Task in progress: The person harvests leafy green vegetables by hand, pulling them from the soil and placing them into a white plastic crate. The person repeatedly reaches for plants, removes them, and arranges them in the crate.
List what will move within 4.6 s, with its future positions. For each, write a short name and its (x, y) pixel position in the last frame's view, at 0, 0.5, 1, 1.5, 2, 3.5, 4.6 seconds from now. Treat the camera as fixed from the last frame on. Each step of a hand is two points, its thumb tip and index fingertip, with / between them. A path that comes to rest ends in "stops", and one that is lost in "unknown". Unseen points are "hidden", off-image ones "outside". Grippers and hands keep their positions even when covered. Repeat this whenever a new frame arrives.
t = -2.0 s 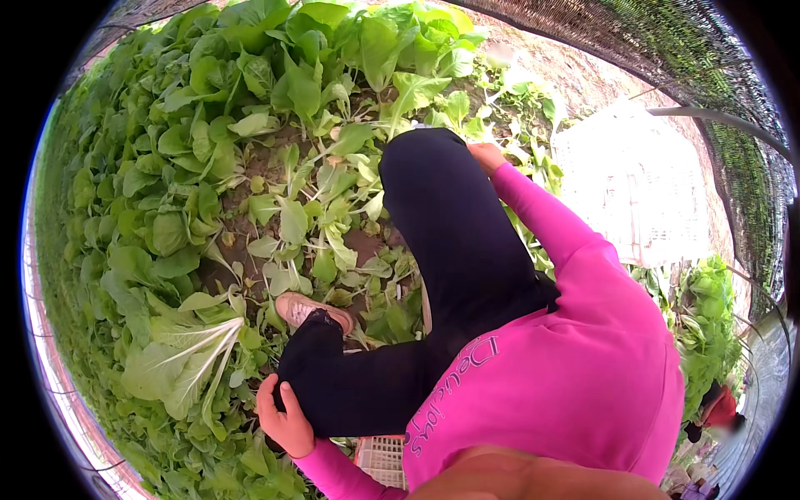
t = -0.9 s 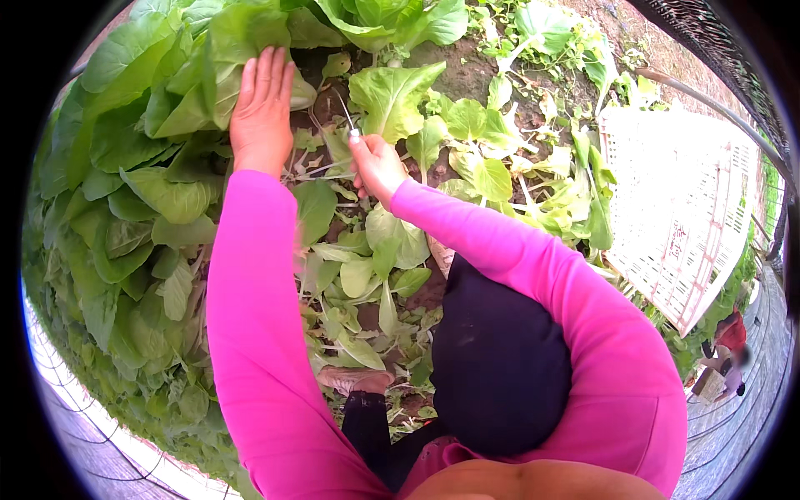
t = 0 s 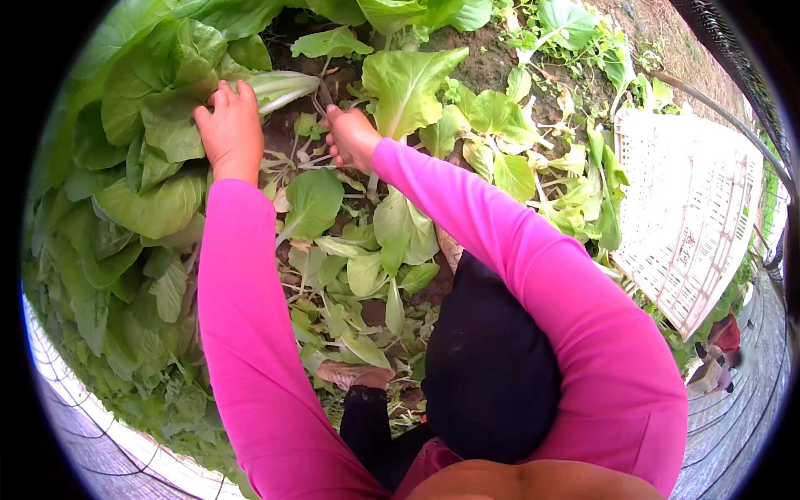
curved knife with wooden handle: (328, 102) (321, 115) (450, 97) (421, 144) (378, 189) (250, 175) (239, 179)
bunch of bok choy: (212, 100) (214, 110) (268, 154) (359, 273) (381, 285) (210, 284) (226, 279)
left hand: (237, 112)/(237, 85) (236, 133)/(232, 118) (274, 216)/(265, 173) (382, 313)/(345, 306) (420, 272)/(364, 223) (231, 261)/(214, 233) (241, 261)/(222, 247)
right hand: (331, 106)/(326, 127) (320, 118)/(320, 142) (414, 146)/(430, 105) (407, 222)/(397, 163) (367, 243)/(379, 204) (256, 182)/(249, 170) (251, 190)/(249, 186)

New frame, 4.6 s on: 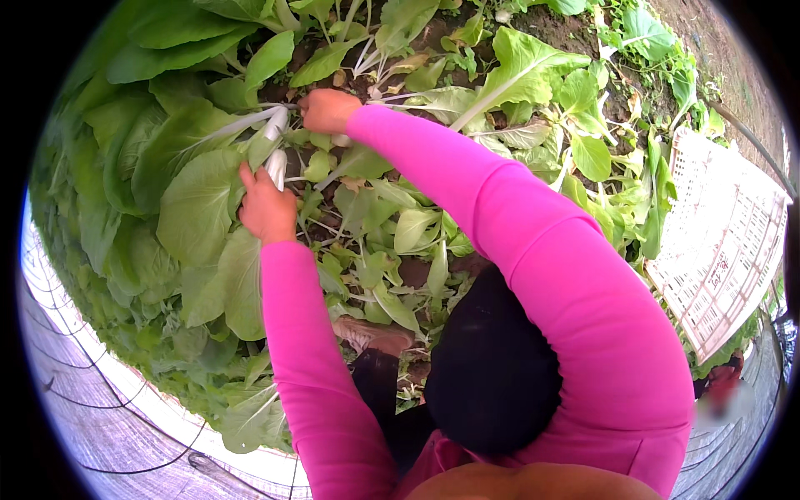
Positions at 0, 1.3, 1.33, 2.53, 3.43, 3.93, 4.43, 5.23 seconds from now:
curved knife with wooden handle: (295, 107) (525, 89) (519, 93) (560, 92) (517, 62) (501, 18) (501, 17) (505, 27)
bunch of bok choy: (256, 212) (389, 316) (391, 317) (430, 287) (477, 153) (415, 8) (358, 25) (375, 53)
bok choy head: (212, 150) (449, 239) (452, 240) (614, 216) hidden hidden hidden hidden
left hand: (280, 192)/(262, 174) (418, 322)/(378, 259) (419, 324)/(382, 259) (471, 295)/(431, 230) (496, 181)/(503, 91) (470, 25)/(493, 17) (403, 24)/(430, 5) (414, 61)/(428, 26)
right hand: (307, 120)/(304, 117) (508, 125)/(515, 86) (504, 138)/(503, 91) (515, 160)/(517, 94) (517, 73)/(514, 63) (497, 28)/(494, 11) (510, 26)/(499, 17) (504, 35)/(496, 30)

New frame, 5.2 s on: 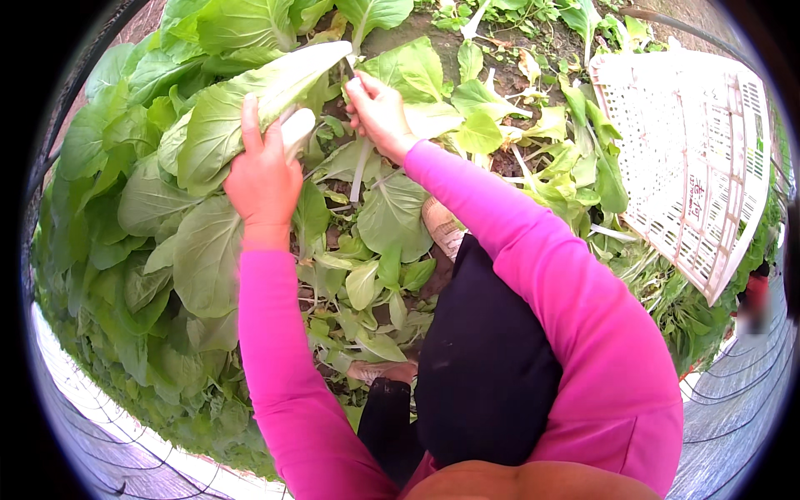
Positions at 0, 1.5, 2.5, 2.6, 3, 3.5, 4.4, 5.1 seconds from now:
curved knife with wooden handle: (351, 72) (334, 112) (302, 59) (305, 55) (315, 71) (299, 67) (367, 74) (354, 116)
bunch of bok choy: (250, 175) (346, 239) (196, 118) (195, 111) (184, 122) (196, 139) (259, 260) (314, 286)
bok choy head: (256, 22) (256, 22) (230, 41) (233, 39) (225, 49) (220, 58) (241, 167) (311, 214)
left hand: (283, 161)/(277, 127) (364, 240)/(287, 176) (237, 119)/(240, 87) (234, 120)/(239, 87) (206, 123)/(231, 81) (224, 128)/(228, 93) (285, 263)/(263, 218) (339, 296)/(299, 254)
right hand: (350, 84)/(349, 77) (346, 130)/(326, 124) (305, 65)/(306, 56) (307, 66)/(309, 55) (318, 66)/(311, 63) (301, 68)/(299, 69) (347, 116)/(352, 84) (366, 135)/(365, 114)

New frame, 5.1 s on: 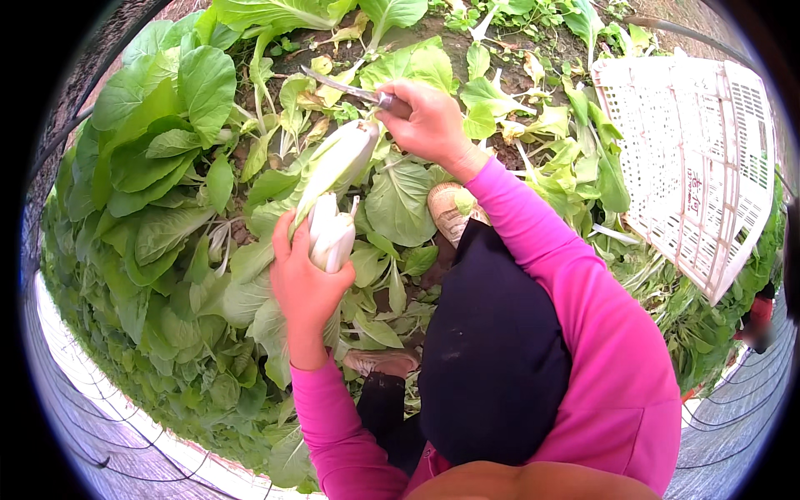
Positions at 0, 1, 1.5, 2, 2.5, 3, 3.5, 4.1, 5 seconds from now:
curved knife with wooden handle: (372, 97) (388, 122) (365, 137) (348, 144) (351, 149) (434, 56) (319, 154) (327, 137) (432, 54)
bunch of bok choy: (319, 247) (327, 262) (346, 246) (362, 235) (361, 232) (356, 224) (354, 234) (354, 222) (356, 213)
bok choy head: (325, 172) (338, 166) (346, 182) hidden hidden hidden hidden hidden hidden
left hand: (341, 261)/(309, 216) (377, 297)/(288, 226) (362, 288)/(309, 206) (318, 216)/(326, 192) (311, 201)/(322, 183) (306, 200)/(318, 182) (305, 200)/(312, 180) (334, 196)/(336, 176) (328, 207)/(325, 176)
right hand: (382, 115)/(382, 96) (350, 169)/(344, 114) (346, 205)/(327, 157) (332, 166)/(338, 148) (337, 170)/(345, 162) (429, 78)/(437, 52) (323, 182)/(326, 173) (351, 147)/(350, 137) (432, 55)/(433, 38)

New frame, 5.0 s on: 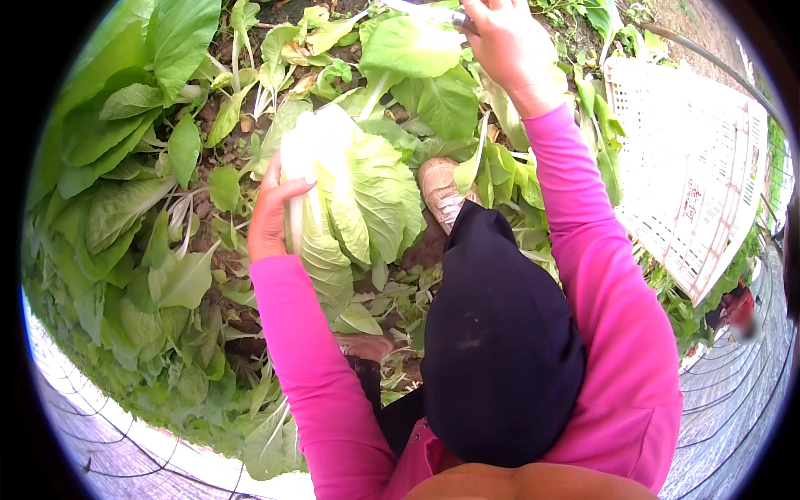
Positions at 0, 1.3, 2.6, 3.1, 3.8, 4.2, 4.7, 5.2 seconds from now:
curved knife with wooden handle: (452, 18) (221, 326) outside hidden hidden hidden hidden hidden
bunch of bok choy: (340, 187) (298, 387) outside outside outside outside outside outside
left hand: (309, 180)/(306, 143) (327, 388)/(253, 346) outside outside outside outside outside outside
right hand: (452, 18)/(457, 0) (239, 367)/(213, 321) outside (267, 412)/(236, 391) outside outside outside outside

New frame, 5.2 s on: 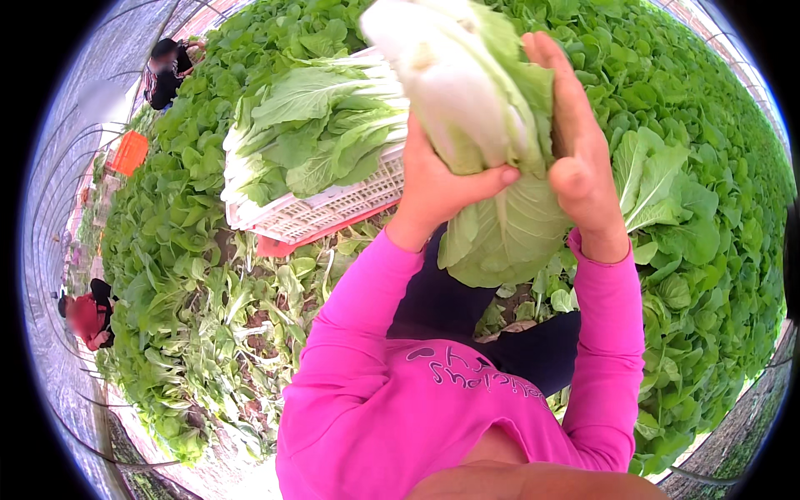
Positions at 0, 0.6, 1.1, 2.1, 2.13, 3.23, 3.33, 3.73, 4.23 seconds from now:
bunch of bok choy: (481, 125) (163, 150) (238, 158) (248, 138) (253, 138) (261, 154) (261, 154) (261, 154) hidden
left hand: (520, 175)/(448, 75) (217, 154)/(218, 135) (235, 212)/(228, 216) (276, 135)/(266, 124) (276, 136)/(266, 126) (254, 138)/(244, 129) (245, 123)/(233, 111) (343, 101)/(332, 83) (348, 74)/(341, 66)
right hand: (563, 195)/(547, 43) (243, 140)/(193, 111) (277, 194)/(253, 176) (285, 205)/(270, 198) (281, 205)/(266, 197) (350, 164)/(329, 153) (354, 162)/(331, 152) (526, 185)/(514, 164) (560, 409)/(562, 407)

